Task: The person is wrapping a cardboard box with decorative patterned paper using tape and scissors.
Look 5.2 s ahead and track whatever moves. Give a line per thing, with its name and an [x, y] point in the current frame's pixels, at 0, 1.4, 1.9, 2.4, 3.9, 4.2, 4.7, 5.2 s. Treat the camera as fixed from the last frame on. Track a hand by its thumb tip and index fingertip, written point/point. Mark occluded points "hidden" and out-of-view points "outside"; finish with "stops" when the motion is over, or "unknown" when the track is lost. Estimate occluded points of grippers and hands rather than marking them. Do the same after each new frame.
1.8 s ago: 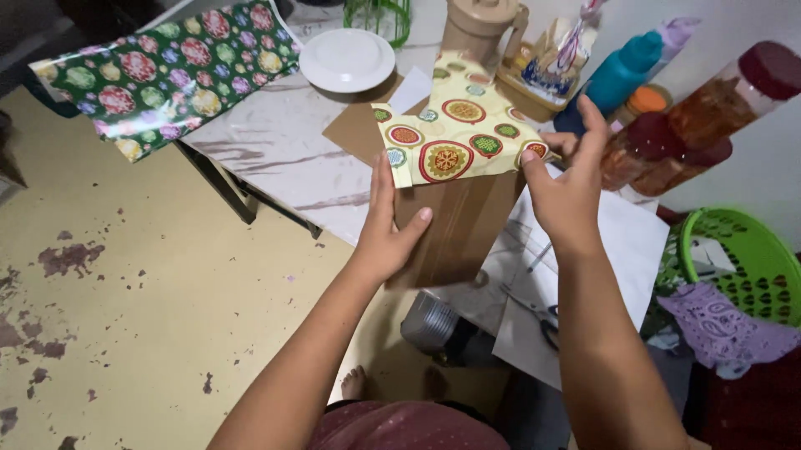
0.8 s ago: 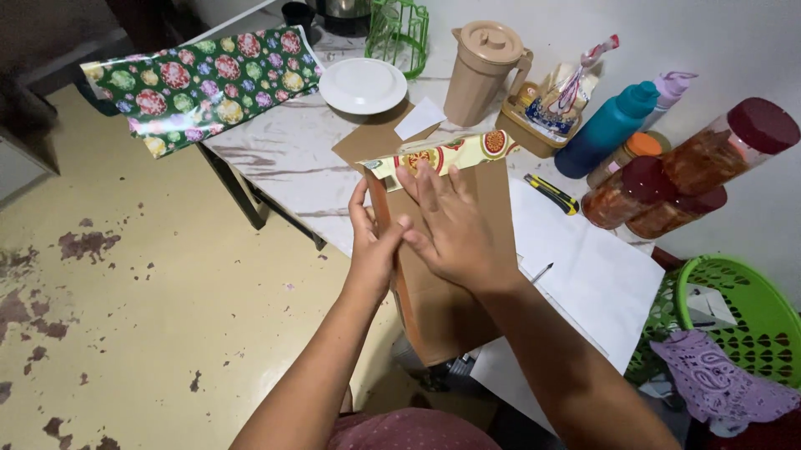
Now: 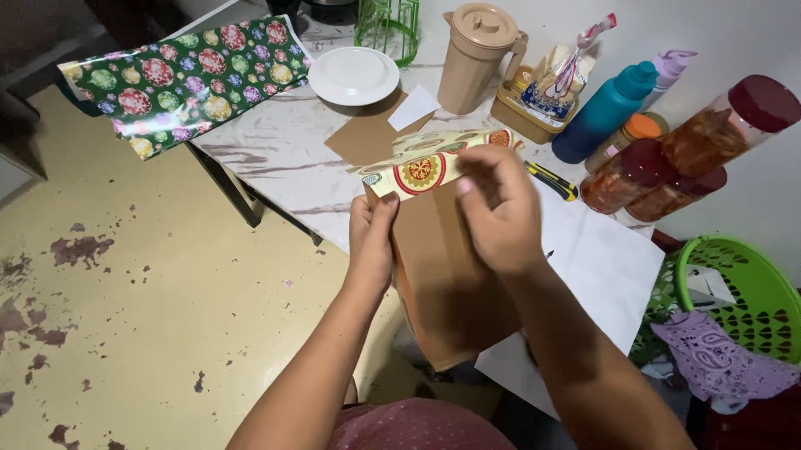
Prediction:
cardboard box partly covered in yellow patterned paper: [444, 250] [448, 236] [447, 233] [449, 231] [345, 187] [358, 210] [377, 229] [382, 178]
left hand: [390, 195]/[389, 198] [402, 209]/[400, 204] [405, 206]/[402, 204] [410, 207]/[404, 206] [428, 198]/[411, 195] [434, 205]/[426, 198] [431, 186]/[431, 210] [449, 223]/[444, 216]
right hand: [457, 194]/[459, 162] [433, 215]/[437, 210] [430, 213]/[435, 207] [430, 212]/[442, 210] [463, 202]/[470, 154] [453, 205]/[445, 179] [471, 233]/[449, 212] [471, 251]/[465, 213]

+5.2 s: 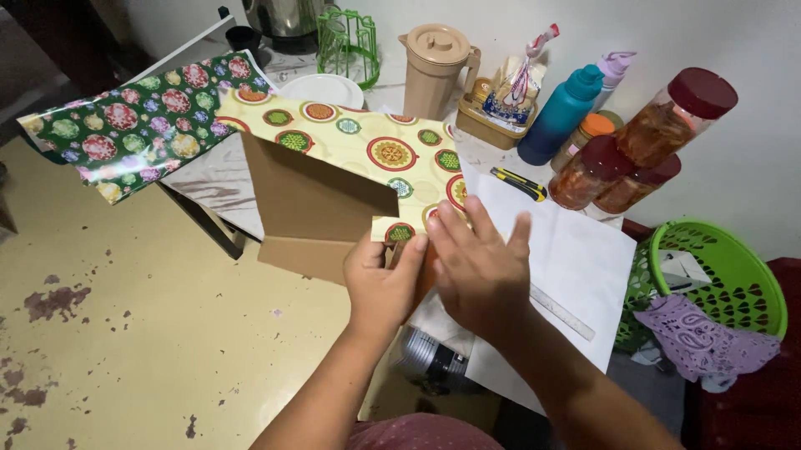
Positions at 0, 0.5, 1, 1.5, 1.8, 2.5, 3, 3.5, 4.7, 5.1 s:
cardboard box partly covered in yellow patterned paper: [350, 200] [339, 243] [334, 201] [340, 204] [347, 208] [341, 222] [336, 238] [334, 232] [337, 228] [333, 237]
left hand: [419, 237]/[414, 230] [406, 224]/[403, 231] [416, 258]/[398, 261] [415, 294]/[402, 288] [406, 305]/[393, 298] [397, 316]/[391, 309] [387, 331]/[383, 325] [387, 328]/[387, 319] [385, 319]/[343, 291] [365, 300]/[376, 314]
right hand: [444, 261]/[434, 225] [423, 285]/[418, 248] [458, 274]/[449, 257] [424, 283]/[419, 265] [419, 296]/[418, 287] [405, 313]/[403, 303] [396, 328]/[398, 320] [395, 324]/[399, 303] [391, 296]/[400, 292] [391, 298]/[393, 300]

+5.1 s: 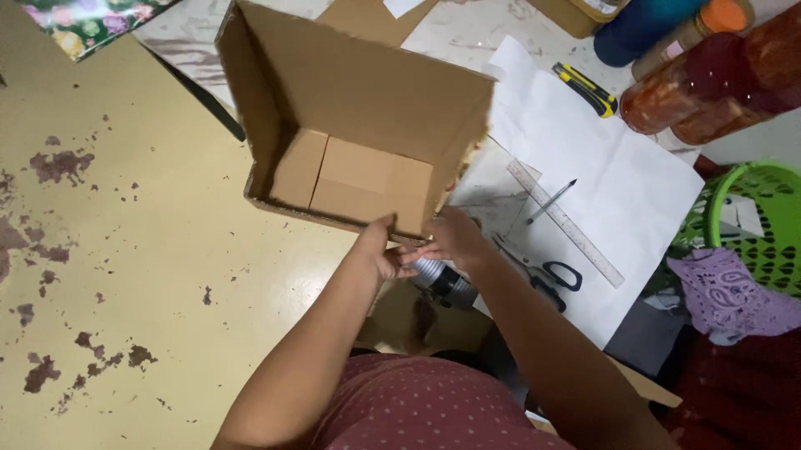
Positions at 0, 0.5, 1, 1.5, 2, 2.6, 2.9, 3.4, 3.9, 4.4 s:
cardboard box partly covered in yellow patterned paper: [357, 131] [343, 127] [354, 69] [321, 83] [355, 111] [382, 110] stops
scissors with dark blue handles: [542, 275] [542, 275] [542, 275] [542, 275] [538, 266] [536, 283] [522, 271] [517, 267] [512, 260] [511, 261]
left hand: [390, 211]/[401, 226] [404, 205]/[419, 205] [410, 159]/[423, 153] [401, 172]/[408, 163] [417, 183]/[420, 173] [419, 176]/[421, 170] [421, 179]/[424, 172] [416, 179]/[415, 171] [410, 176]/[414, 168] [410, 179]/[409, 166]
right hand: [421, 215]/[422, 215] [454, 205]/[457, 213] [488, 180]/[476, 171] [531, 223]/[528, 229] [542, 274]/[545, 251] [525, 283]/[524, 294] [510, 267]/[520, 284] [504, 261]/[520, 278] [499, 256]/[514, 272] [498, 257]/[517, 273]

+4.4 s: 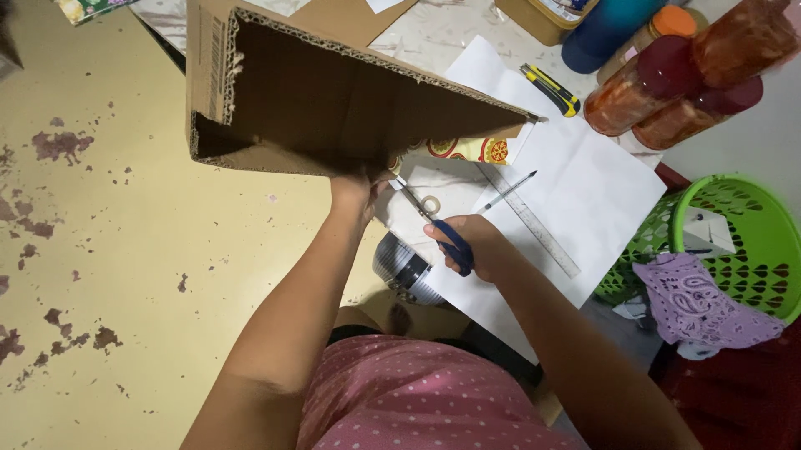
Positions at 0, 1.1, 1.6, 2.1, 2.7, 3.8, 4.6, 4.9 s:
cardboard box partly covered in yellow patterned paper: [338, 98] [338, 101] [338, 102] [341, 100] [339, 100] [305, 99] [293, 88] [302, 78]
scissors with dark blue handles: [436, 225] [435, 226] [435, 225] [437, 225] [439, 225] [490, 246] stops
small roll of clear tape: [431, 205] [431, 205] [431, 205] [431, 205] [431, 205] [431, 205] [409, 207] [399, 207]
left hand: [363, 159]/[365, 149] [366, 156]/[357, 145] [370, 158]/[371, 150] [370, 159]/[370, 153] [372, 162]/[367, 151] [371, 173]/[385, 173] [345, 157]/[362, 171] [338, 183]/[363, 209]
right hand: [429, 226]/[447, 243] [427, 227]/[443, 244] [428, 228]/[445, 244] [430, 226]/[448, 243] [427, 227]/[444, 244] [486, 268]/[492, 250] [415, 223]/[408, 213] [409, 222]/[410, 220]

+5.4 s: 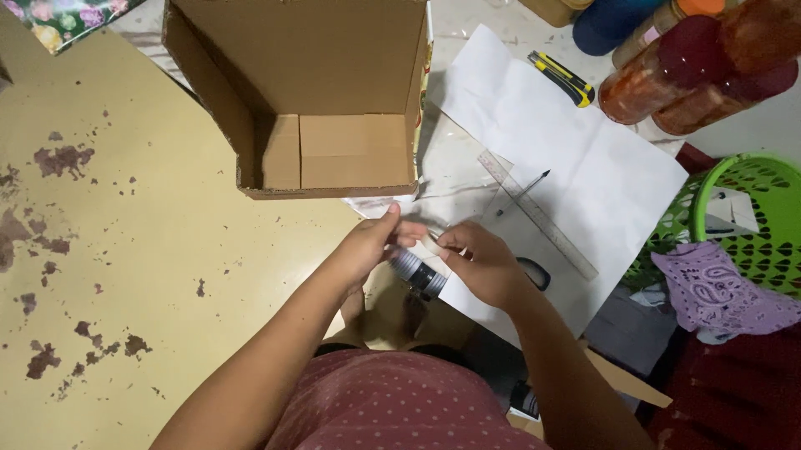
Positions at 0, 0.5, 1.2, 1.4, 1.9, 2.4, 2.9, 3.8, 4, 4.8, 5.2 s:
scissors with dark blue handles: [523, 271] [523, 271] [523, 271] [523, 271] [536, 268] [550, 282] stops
small roll of clear tape: [436, 235] [446, 231] [507, 255] [523, 253] [533, 214] [549, 202] [494, 216] [449, 218] [459, 241] [466, 235] [469, 238]
left hand: [396, 205]/[424, 231] [428, 231]/[429, 234] [464, 247]/[462, 243] [470, 238]/[475, 242] [468, 215]/[476, 218] [482, 208]/[491, 211] [467, 210]/[459, 211] [442, 239]/[445, 231] [438, 236]/[439, 231] [413, 208]/[418, 213] [422, 213]/[430, 216]
right hand: [441, 253]/[441, 248] [447, 249]/[449, 246] [496, 255]/[510, 263] [525, 257]/[528, 254] [534, 284]/[541, 279] [528, 286]/[516, 287] [513, 299]/[525, 297] [501, 258]/[504, 249] [466, 244]/[466, 202] [470, 229]/[464, 223] [444, 230]/[438, 215]

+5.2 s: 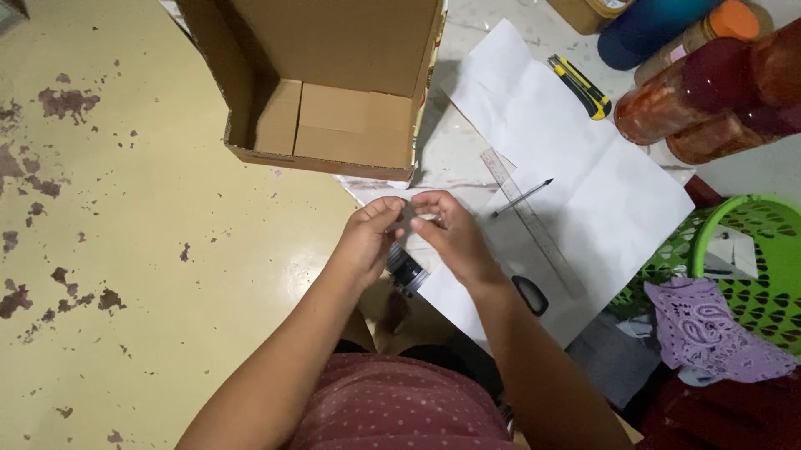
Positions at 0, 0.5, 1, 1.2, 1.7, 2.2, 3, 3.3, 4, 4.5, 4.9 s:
cardboard box partly covered in yellow patterned paper: [328, 75] [326, 66] outside [309, 32] [324, 73] [301, 72] [326, 45] [339, 30] [339, 23] [346, 23] [349, 21]
left hand: [396, 202]/[403, 206] [378, 168]/[387, 142] [391, 72]/[385, 59] [388, 94]/[388, 86] [389, 154]/[392, 142] [410, 130]/[404, 122] [402, 137]/[410, 132] [405, 131]/[413, 129] [405, 123]/[418, 122] stops
right hand: [415, 221]/[411, 205] [456, 208]/[457, 210] [476, 166]/[508, 120] [467, 137]/[525, 74] [440, 126]/[460, 67] [409, 135]/[418, 75] [430, 153]/[435, 150] [421, 147]/[431, 148] [420, 128]/[434, 134] [422, 126]/[437, 134] [428, 122]/[444, 132]

